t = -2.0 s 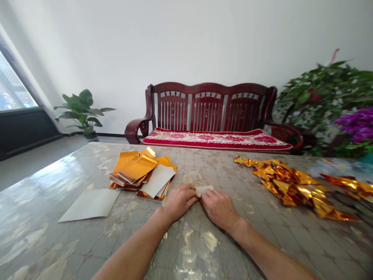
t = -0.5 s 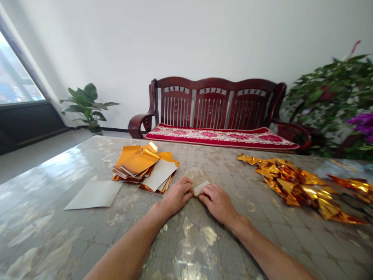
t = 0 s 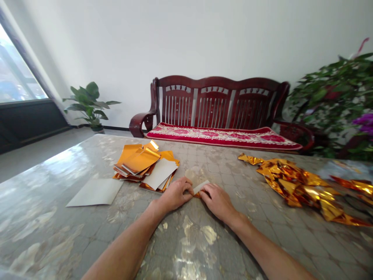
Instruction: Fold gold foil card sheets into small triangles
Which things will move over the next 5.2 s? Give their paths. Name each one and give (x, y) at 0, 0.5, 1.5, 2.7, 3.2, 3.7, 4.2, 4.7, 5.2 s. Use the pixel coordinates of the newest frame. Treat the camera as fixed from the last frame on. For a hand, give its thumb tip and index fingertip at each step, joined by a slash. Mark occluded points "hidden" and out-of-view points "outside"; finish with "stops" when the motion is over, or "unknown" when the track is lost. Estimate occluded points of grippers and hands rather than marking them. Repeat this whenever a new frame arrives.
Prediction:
left hand: (191, 195)/(194, 196) (192, 193)/(193, 197) (194, 193)/(192, 194) (199, 199)/(204, 200) (206, 206)/(205, 200) (213, 217)/(210, 202) (203, 207)/(205, 202) (201, 204)/(203, 203) (203, 208)/(208, 202)
right hand: (201, 190)/(201, 196) (202, 191)/(201, 195) (203, 191)/(201, 195) (207, 190)/(204, 183) (215, 187)/(210, 184) (210, 190)/(207, 191) (211, 193)/(210, 191) stops

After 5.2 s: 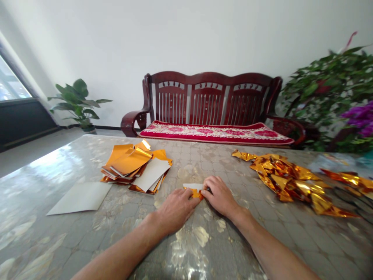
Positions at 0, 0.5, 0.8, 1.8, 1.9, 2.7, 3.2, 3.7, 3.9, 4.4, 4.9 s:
left hand: (195, 208)/(200, 201) (196, 210)/(199, 207) (197, 210)/(200, 204) (200, 212)/(199, 206) (200, 212)/(199, 206) (200, 209)/(200, 206) (192, 193)/(192, 194) (192, 193)/(188, 186) (190, 189)/(187, 188) (189, 188)/(188, 192) (191, 195)/(188, 199)
right hand: (204, 190)/(204, 192) (204, 190)/(203, 191) (203, 189)/(203, 189) (207, 187)/(206, 188) (208, 187)/(207, 187) (204, 187)/(202, 188) (202, 189)/(199, 183) (203, 189)/(201, 184) (203, 189)/(201, 188) (202, 188)/(199, 191) (203, 191)/(203, 195)

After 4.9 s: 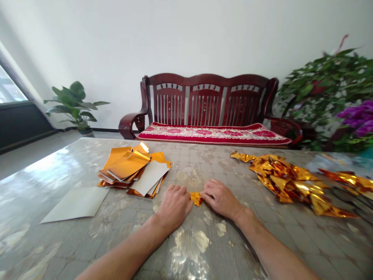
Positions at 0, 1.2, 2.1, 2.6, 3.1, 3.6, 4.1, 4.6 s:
small folded gold foil sheet: (196, 198) (197, 195) (196, 188) (196, 198) (198, 196) (197, 195) (195, 194) (192, 183)
left hand: (190, 198)/(187, 202) (196, 194)/(196, 198) (193, 189)/(194, 186) (191, 187)/(191, 190) (191, 182)/(192, 192) (196, 187)/(193, 192) (191, 189)/(192, 193) (184, 179)/(183, 182)
right hand: (202, 194)/(202, 198) (204, 189)/(202, 185) (199, 184)/(195, 185) (198, 187)/(194, 192) (200, 184)/(194, 183) (200, 186)/(192, 181) (196, 190)/(196, 193) (200, 184)/(199, 179)

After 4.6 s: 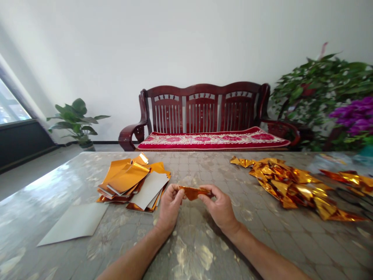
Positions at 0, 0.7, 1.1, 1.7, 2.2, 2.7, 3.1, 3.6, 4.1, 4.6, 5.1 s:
small folded gold foil sheet: (192, 193) (192, 191) (197, 192) (194, 191) (197, 195) (195, 201) (195, 201) (195, 203) (195, 204) (195, 209) (194, 208)
left hand: (183, 189)/(182, 192) (184, 188)/(181, 192) (190, 192)/(185, 195) (192, 197)/(191, 193) (192, 199)/(196, 187) (192, 196)/(197, 188) (192, 195)/(196, 190) (193, 196)/(195, 196) (191, 196)/(193, 199) (193, 196)/(195, 197) (192, 196)/(195, 201)
right hand: (200, 194)/(199, 188) (205, 188)/(207, 181) (195, 195)/(197, 190) (199, 192)/(202, 188) (201, 191)/(199, 191) (198, 194)/(194, 195) stops

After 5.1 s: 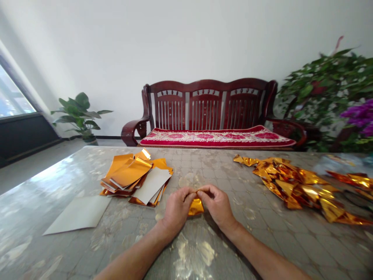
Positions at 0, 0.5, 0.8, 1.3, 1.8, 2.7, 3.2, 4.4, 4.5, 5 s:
small folded gold foil sheet: (196, 205) (195, 205) (196, 207) (196, 208) (198, 196) (195, 190) (195, 193) (194, 197) stops
left hand: (194, 193)/(197, 197) (194, 194)/(196, 203) stops
right hand: (199, 191)/(198, 192) (202, 186)/(199, 190) (200, 191)/(196, 193) (198, 195)/(197, 195) (205, 185)/(207, 188) (204, 190)/(203, 188) (204, 193)/(199, 190) (201, 194)/(197, 196) (202, 194)/(197, 194) (204, 193)/(200, 187)

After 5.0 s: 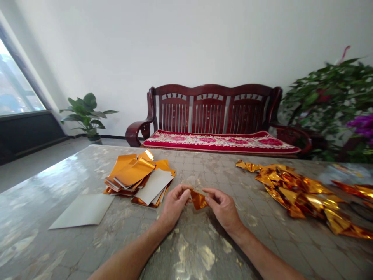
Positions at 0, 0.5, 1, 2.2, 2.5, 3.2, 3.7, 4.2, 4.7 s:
left hand: (190, 190)/(192, 191) (194, 193)/(196, 190) (193, 192)/(191, 194) (190, 195)/(194, 196) (191, 196)/(192, 201) (196, 201)/(197, 206) (189, 200)/(192, 204) (188, 201)/(192, 207) (187, 201)/(191, 208)
right hand: (206, 197)/(202, 191) (206, 197)/(202, 191) (205, 196)/(204, 187) (206, 197)/(201, 195) (205, 199)/(203, 201) (202, 201)/(200, 205) (208, 200)/(203, 200) (210, 201)/(205, 202) (210, 200)/(206, 201)

